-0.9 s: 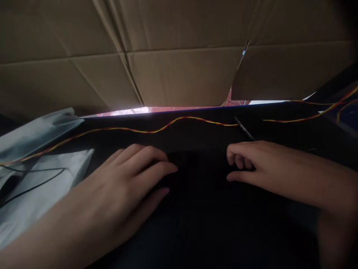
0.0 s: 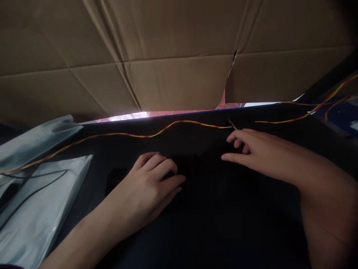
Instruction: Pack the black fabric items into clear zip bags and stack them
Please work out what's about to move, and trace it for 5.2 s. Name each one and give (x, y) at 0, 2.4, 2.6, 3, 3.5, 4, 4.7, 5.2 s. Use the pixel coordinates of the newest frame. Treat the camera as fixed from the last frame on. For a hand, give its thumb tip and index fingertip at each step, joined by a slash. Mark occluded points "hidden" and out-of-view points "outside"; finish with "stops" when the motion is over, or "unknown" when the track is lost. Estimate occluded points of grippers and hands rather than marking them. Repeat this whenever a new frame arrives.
black fabric garment: (187, 179) (189, 181) (189, 180) (189, 185) (178, 186) (188, 176) (184, 173) (176, 177)
left hand: (179, 184)/(187, 180) (175, 181)/(185, 166) (168, 178)/(176, 159) (181, 186)/(186, 177) (166, 173)/(169, 175) (183, 199)/(196, 189) (169, 177)/(168, 160) (152, 159)/(157, 152)

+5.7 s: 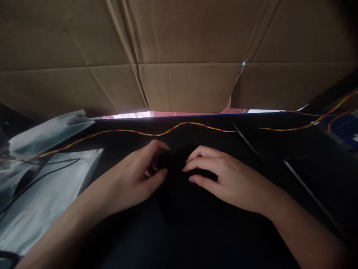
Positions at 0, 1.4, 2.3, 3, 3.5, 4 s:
black fabric garment: (180, 181) (194, 191) (191, 201) (192, 187) (197, 184) (204, 175)
frosted clear zip bag: (53, 194) hidden (138, 184) (135, 181) (145, 187) (152, 180)
right hand: (191, 177)/(182, 174) (203, 153)/(194, 152) (188, 183)/(182, 186) (198, 175)/(204, 170) (196, 169)/(192, 152) (206, 156)/(200, 134)

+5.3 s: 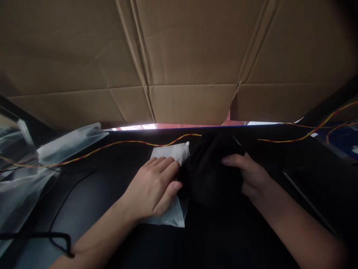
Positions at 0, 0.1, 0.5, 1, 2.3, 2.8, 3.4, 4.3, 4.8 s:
black fabric garment: (211, 173) (207, 176) (201, 191) (207, 193) (205, 198) (178, 205) (167, 225) hidden hidden
frosted clear zip bag: (165, 185) (166, 187) (168, 192) (170, 195) (174, 196) (168, 195) (162, 210) (162, 225) (172, 224)
left hand: (183, 182)/(174, 186) (184, 187)/(174, 188) (187, 191)/(178, 193) (197, 208)/(188, 201) (200, 237)/(195, 157) (199, 239)/(199, 160) (174, 233)/(187, 161) (183, 174)/(189, 162) (182, 169)/(183, 159)
right hand: (214, 159)/(210, 148) (209, 161)/(204, 153) (190, 179)/(188, 166) (191, 172)/(187, 164) (206, 176)/(202, 172) (176, 210)/(168, 182) (174, 227)/(154, 199) unknown

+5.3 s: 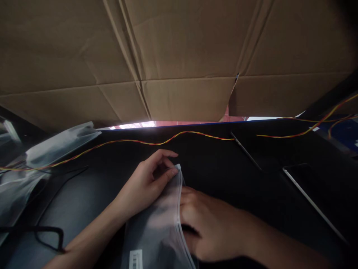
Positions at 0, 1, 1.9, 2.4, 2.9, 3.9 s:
black fabric garment: (157, 235) (163, 230) (159, 200) (119, 202) (56, 207) (56, 207)
frosted clear zip bag: (157, 228) (163, 227) (159, 198) (120, 201) (58, 207) (58, 207)
left hand: (178, 168)/(178, 157) (181, 172)/(183, 162) (164, 236)/(169, 199) unknown
right hand: (166, 243)/(157, 245) (182, 172)/(185, 182) (185, 173)/(195, 185) (193, 167)/(208, 178) (195, 166)/(208, 177) (187, 176)/(189, 152)

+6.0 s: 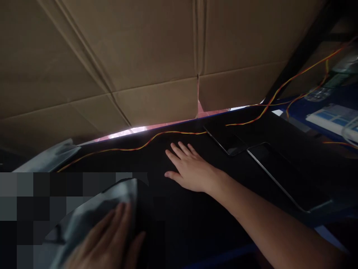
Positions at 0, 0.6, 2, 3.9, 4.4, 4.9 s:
black fabric garment: hidden (147, 190) (163, 193) (170, 199) (165, 186) (168, 186)
frosted clear zip bag: (98, 220) (144, 183) (150, 197) (32, 207) stops
left hand: (144, 237)/(141, 201) (156, 168)/(161, 154) (149, 233)/(150, 243) (139, 226)/(149, 210) (156, 173)/(156, 167) (130, 169)/(142, 166)
right hand: (164, 174)/(167, 151) (167, 196)/(166, 192) (176, 155)/(172, 157) (172, 176)/(166, 177) (183, 139)/(179, 135) (207, 141)/(198, 142)

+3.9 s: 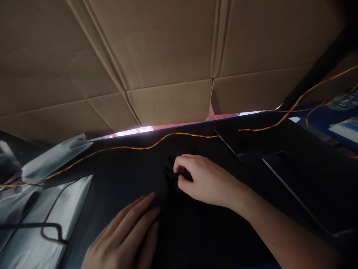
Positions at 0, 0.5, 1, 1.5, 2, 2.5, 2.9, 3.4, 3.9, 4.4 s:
black fabric garment: (176, 202) (171, 186) (170, 187) (167, 185) (167, 182) (161, 189) (169, 207) (174, 207) (176, 207) (176, 208)
left hand: (148, 230)/(159, 213) (165, 175)/(166, 168) (139, 168)/(151, 166) (147, 188)/(148, 182) (152, 212)/(157, 162) (137, 165)/(147, 160) (144, 166)/(150, 166) (160, 203)/(164, 165) (133, 240)/(155, 166) (157, 197)/(157, 161)
right hand: (183, 180)/(179, 180) (196, 142)/(192, 138) (219, 145)/(209, 146) (187, 164)/(187, 169) (191, 190)/(180, 172) (189, 185)/(190, 185) (176, 176)/(167, 176) (183, 166)/(177, 154) (179, 176)/(184, 150) (183, 166)/(182, 150)

